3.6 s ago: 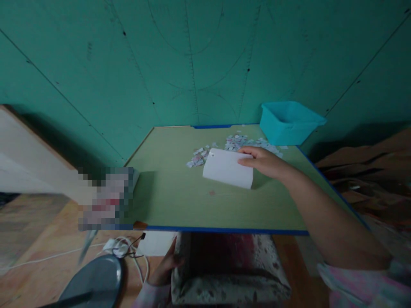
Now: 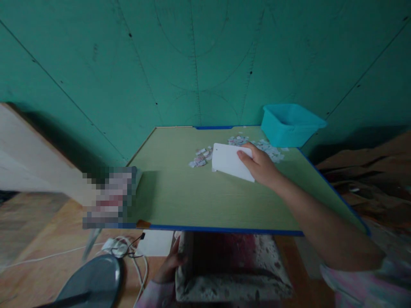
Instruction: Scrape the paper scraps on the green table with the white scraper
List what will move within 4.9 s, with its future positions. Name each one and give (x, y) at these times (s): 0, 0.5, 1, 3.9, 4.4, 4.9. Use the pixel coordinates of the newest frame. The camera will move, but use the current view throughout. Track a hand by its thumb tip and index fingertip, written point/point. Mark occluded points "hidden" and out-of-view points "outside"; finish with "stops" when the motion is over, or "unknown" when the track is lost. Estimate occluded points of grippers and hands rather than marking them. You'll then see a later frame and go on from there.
white plastic scraper: (232, 162) (261, 149) (244, 156) (252, 163) (245, 161) (253, 162)
right hand: (239, 153)/(237, 151) (267, 136)/(267, 139) (249, 143)/(248, 143) (254, 150)/(253, 151) (249, 149)/(248, 151) (255, 148)/(254, 150)

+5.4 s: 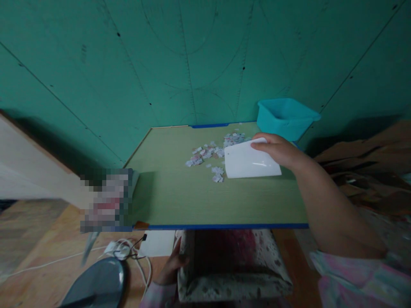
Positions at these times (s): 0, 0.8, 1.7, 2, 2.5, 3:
white plastic scraper: (251, 159) (250, 165) (241, 172) (239, 164) (247, 156) (242, 164)
left hand: (189, 257)/(188, 230) (189, 258)/(185, 228) (191, 260)/(189, 233) (188, 261)/(185, 234) (185, 266)/(183, 241) (184, 267)/(186, 237)
right hand: (251, 145)/(250, 146) (248, 148)/(246, 147) (239, 154)/(237, 153) (242, 148)/(240, 147) (249, 142)/(249, 144) (242, 147)/(242, 147)

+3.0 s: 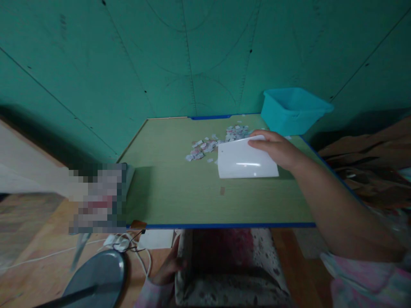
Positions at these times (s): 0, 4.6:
white plastic scraper: (247, 159) (227, 184)
small pink paper scrap: (222, 191) (224, 209)
right hand: (248, 141)/(247, 141) (238, 173)/(239, 175)

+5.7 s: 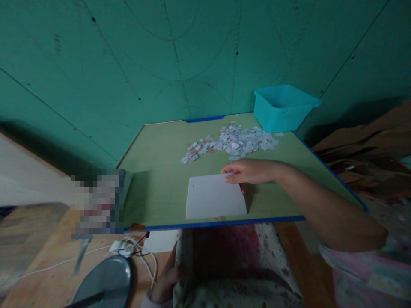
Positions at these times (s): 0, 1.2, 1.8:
white plastic scraper: (215, 196) (242, 119) (233, 149)
left hand: (184, 271)/(181, 252) (181, 261)/(183, 234) (183, 259)/(185, 236)
right hand: (226, 182)/(227, 186) (255, 117)/(253, 115) (240, 136)/(240, 137)

